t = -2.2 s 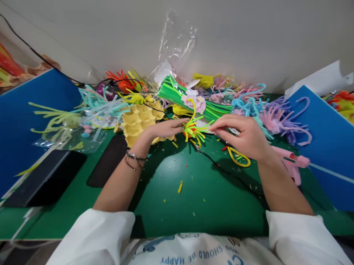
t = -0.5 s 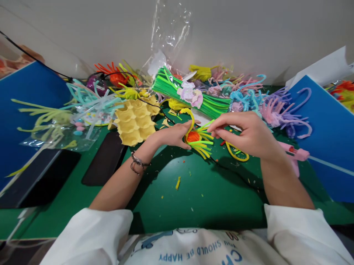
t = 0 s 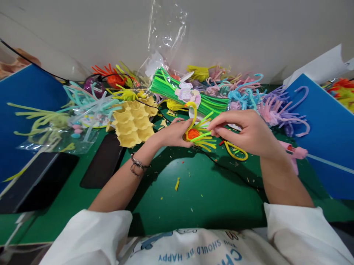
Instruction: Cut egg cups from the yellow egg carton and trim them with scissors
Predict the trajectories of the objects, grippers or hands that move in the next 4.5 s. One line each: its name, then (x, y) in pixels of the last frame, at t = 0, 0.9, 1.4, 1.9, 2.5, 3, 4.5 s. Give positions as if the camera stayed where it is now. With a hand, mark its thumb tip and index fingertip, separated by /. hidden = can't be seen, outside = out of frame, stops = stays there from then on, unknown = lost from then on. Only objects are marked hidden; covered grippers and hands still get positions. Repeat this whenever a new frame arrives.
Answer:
yellow-green pipe cleaner craft with orange center: (195, 134) (189, 112) (199, 108) (201, 111) (205, 115) (206, 116) (208, 109)
left hand: (194, 144)/(198, 125) (183, 104)/(196, 110) (203, 120)/(199, 101) (203, 133)/(197, 95) (203, 134)/(196, 91) unknown
right hand: (215, 129)/(207, 133) (207, 122)/(206, 124) (195, 128)/(200, 109) (197, 131)/(202, 103) (197, 134)/(204, 109) (200, 134)/(202, 112) (208, 118)/(195, 112)

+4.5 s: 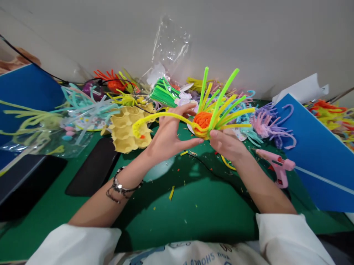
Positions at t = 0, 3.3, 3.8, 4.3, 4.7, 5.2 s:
yellow-green pipe cleaner craft with orange center: (206, 120) hidden (104, 96) stops
right hand: (207, 129)/(194, 122) (218, 132)/(214, 119) (215, 142)/(208, 129) (208, 134)/(208, 126) (208, 130)/(207, 131) (225, 118)/(220, 121)

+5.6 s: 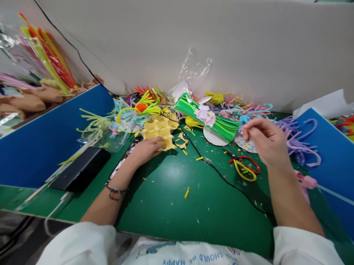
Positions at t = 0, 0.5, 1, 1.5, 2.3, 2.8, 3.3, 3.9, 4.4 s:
yellow egg carton: (159, 130) (154, 121) (145, 103) (188, 123) (213, 123) (207, 125) (207, 126) (201, 124) (206, 122)
left hand: (162, 151)/(163, 150) (151, 117)/(148, 117) (121, 81)/(126, 84) (173, 102)/(170, 103) (195, 120)/(196, 102) (204, 125)/(195, 100) (203, 125)/(194, 99) (219, 148)/(230, 133) (218, 144)/(232, 131)
right hand: (247, 127)/(243, 129) (225, 142)/(220, 147) (216, 148)/(212, 151) (211, 148)/(220, 119) (230, 130)/(230, 129) (220, 138)/(221, 129) (218, 137)/(223, 138) (225, 139)/(228, 143) (226, 134)/(229, 141)

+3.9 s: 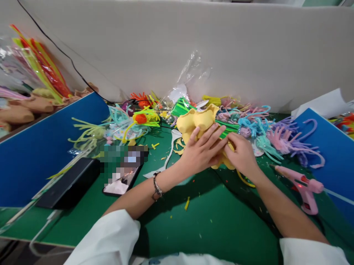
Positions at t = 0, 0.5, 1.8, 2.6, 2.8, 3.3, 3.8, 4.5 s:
yellow egg carton: (199, 129) (205, 126) (204, 125) (200, 121) (200, 121) (200, 124) (208, 129) (213, 138)
left hand: (219, 154)/(230, 138) (218, 149)/(232, 136) (213, 149)/(222, 141) (214, 150)/(225, 143) (214, 148)/(225, 142) (207, 148)/(222, 147) (174, 158)/(189, 153) (199, 135)/(201, 127)
right hand: (225, 143)/(228, 148) (226, 139)/(230, 146) (220, 144)/(228, 154) (222, 144)/(231, 157) (223, 144)/(231, 156) (224, 143)/(226, 154) (237, 140)/(237, 145) (229, 150)/(230, 154)

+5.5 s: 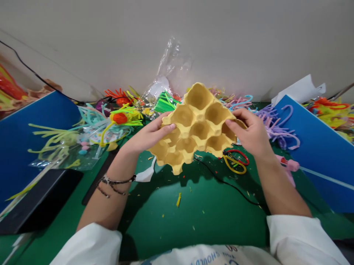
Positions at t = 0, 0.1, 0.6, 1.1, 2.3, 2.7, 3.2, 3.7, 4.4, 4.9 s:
yellow egg carton: (195, 129) (195, 127) (187, 166) (186, 179) (182, 182) (182, 180) (182, 182) (176, 175) (178, 177) (183, 186)
left hand: (177, 124)/(182, 114) (177, 124)/(180, 113) (197, 146)/(193, 135) (191, 142)/(187, 141) (197, 157)/(187, 154) (195, 153)/(186, 154) (198, 157)/(185, 153) (189, 149)/(179, 148) (190, 152)/(180, 149) (200, 152)/(191, 151)
right hand: (226, 120)/(226, 119) (226, 121)/(228, 121) (207, 145)/(204, 141) (210, 146)/(202, 145) (196, 157)/(198, 156) (196, 154)/(200, 155) (197, 155)/(198, 157) unknown

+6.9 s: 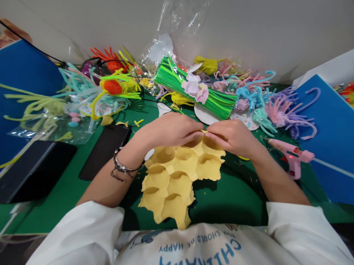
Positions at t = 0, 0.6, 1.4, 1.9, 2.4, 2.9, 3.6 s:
yellow egg carton: (179, 174) (178, 175) (175, 182) (179, 160) (179, 160) (184, 164) (185, 155)
left hand: (202, 134)/(190, 139) (200, 132)/(188, 137) (204, 145)/(197, 149) (194, 134)/(185, 136) (194, 132)/(187, 135) (197, 129)/(196, 133) (204, 120)/(204, 126)
right hand: (205, 135)/(209, 140) (205, 133)/(208, 137) (202, 146)/(210, 149) (247, 167)/(237, 172) (339, 259)/(307, 236) (211, 136)/(209, 130) (211, 128)/(215, 127)

